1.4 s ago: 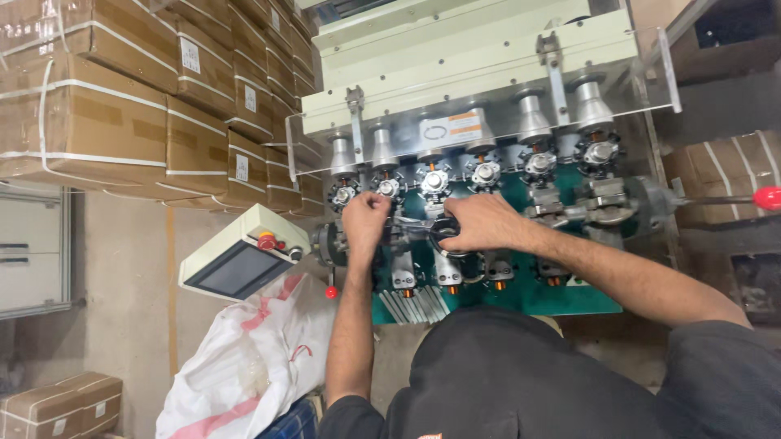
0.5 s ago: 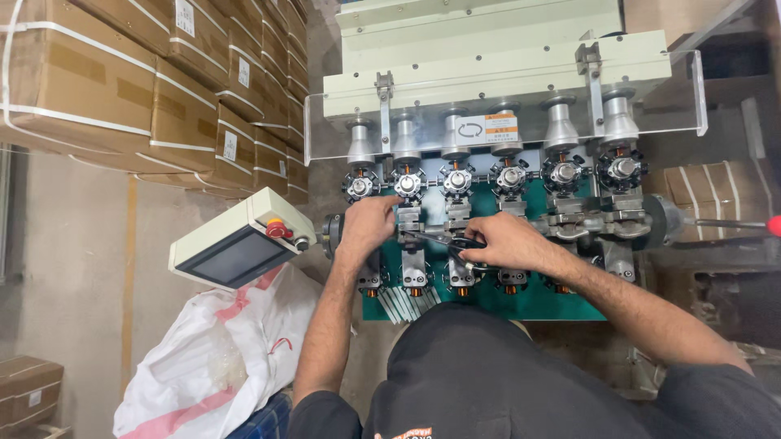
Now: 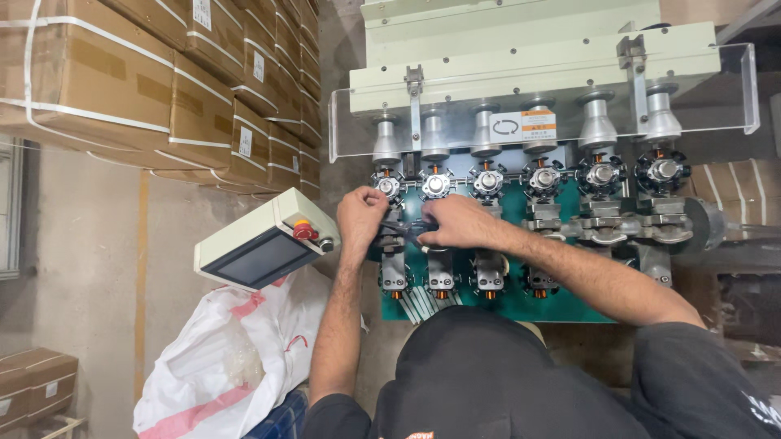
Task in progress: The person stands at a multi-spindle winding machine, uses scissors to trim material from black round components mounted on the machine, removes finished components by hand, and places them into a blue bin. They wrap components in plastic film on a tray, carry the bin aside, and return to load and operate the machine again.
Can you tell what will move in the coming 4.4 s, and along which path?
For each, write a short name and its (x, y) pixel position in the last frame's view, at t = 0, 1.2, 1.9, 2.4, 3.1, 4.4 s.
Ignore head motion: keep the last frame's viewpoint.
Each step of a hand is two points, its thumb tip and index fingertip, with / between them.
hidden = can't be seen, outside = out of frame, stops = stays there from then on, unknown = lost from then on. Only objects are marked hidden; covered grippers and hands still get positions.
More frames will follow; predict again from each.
black-handled scissors: (409, 228) (544, 334) (553, 283) (551, 279) (553, 285) (553, 285)
black round stator with copper coil: (394, 287) (394, 287) (394, 287) (394, 287) (397, 290) (484, 329)
left hand: (383, 199)/(381, 199) (371, 225)/(372, 214) (360, 292)/(356, 282) (375, 255)/(391, 255) (382, 252)/(400, 256) (481, 306)/(491, 308)
right hand: (422, 244)/(434, 223) (558, 344)/(559, 332) (534, 286)/(551, 267) (517, 295)/(520, 281) (421, 266)/(408, 265) (489, 296)/(485, 287)

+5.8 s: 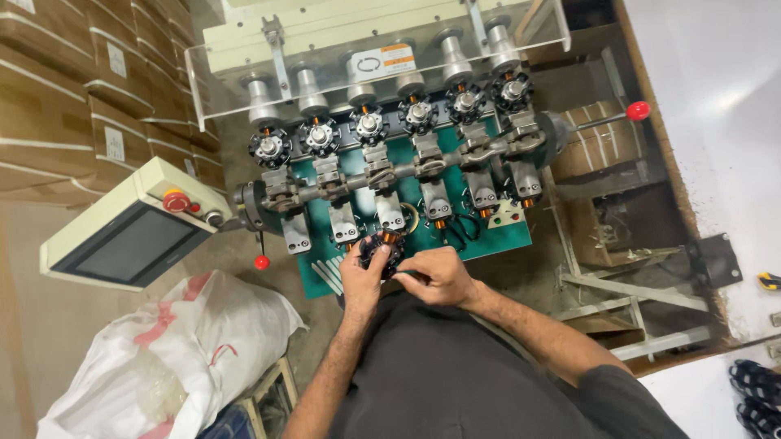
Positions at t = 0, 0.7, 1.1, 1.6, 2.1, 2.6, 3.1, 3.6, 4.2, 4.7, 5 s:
black round stator with copper coil: (381, 254) (346, 301) (358, 293) (381, 278) (387, 281) (391, 243) stops
black round stator with copper coil: (347, 239) (347, 239) (347, 239) (347, 239) (347, 239) (347, 239) (347, 239) (350, 242) (353, 245) (356, 251) (378, 284)
white tape strip: hidden (379, 269) (356, 270) (385, 265) (400, 276) hidden hidden hidden hidden hidden hidden
left hand: (384, 246)/(382, 235) (349, 293)/(349, 288) (361, 301)/(346, 276) (371, 277)/(384, 260) (391, 293)/(382, 250) (376, 184)/(357, 159) (393, 151)/(356, 128) (383, 199)/(381, 192) (328, 213)/(345, 209) (342, 226)/(358, 236) (391, 288)/(383, 269)
right hand: (403, 274)/(404, 269) (378, 271)/(379, 274) (377, 272)/(381, 277) (397, 266)/(403, 262) (405, 287)/(403, 272) (397, 247)/(401, 250) (458, 268)/(452, 267) (411, 254)/(408, 254) (370, 217)/(353, 231) (360, 225)/(351, 252) (374, 266)/(381, 264)

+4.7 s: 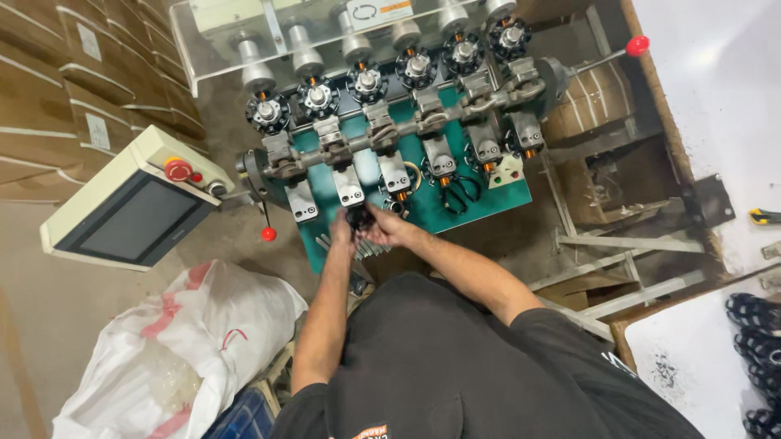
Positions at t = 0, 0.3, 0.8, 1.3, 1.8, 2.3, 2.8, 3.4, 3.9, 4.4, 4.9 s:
black round stator with copper coil: (360, 217) (385, 248) (364, 223) (362, 222) (359, 230) (333, 277) (347, 277) (344, 271) (354, 233) (360, 235) (386, 232)
white tape strip: (369, 238) (369, 238) (369, 238) (369, 238) (369, 238) (369, 238) (369, 238) (360, 255) (376, 186) (381, 219) (366, 198)
left hand: (343, 193)/(360, 203) (398, 253)/(387, 235) (369, 216)/(369, 210) (334, 210)/(360, 204) (359, 224)/(357, 218) (338, 272)/(340, 270) (352, 272)/(352, 270) (356, 276)/(340, 254) (365, 237)/(346, 212) (373, 229)/(354, 203) (383, 244)/(378, 215)
right hand: (361, 192)/(354, 220) (380, 230)/(385, 229) (399, 222)/(395, 218) (376, 205)/(371, 199) (385, 246)/(384, 243) (386, 245)/(388, 250) (381, 249)/(385, 256) (370, 254)/(376, 256) (397, 191)/(401, 200) (405, 226)/(413, 229) (390, 198)/(398, 206)

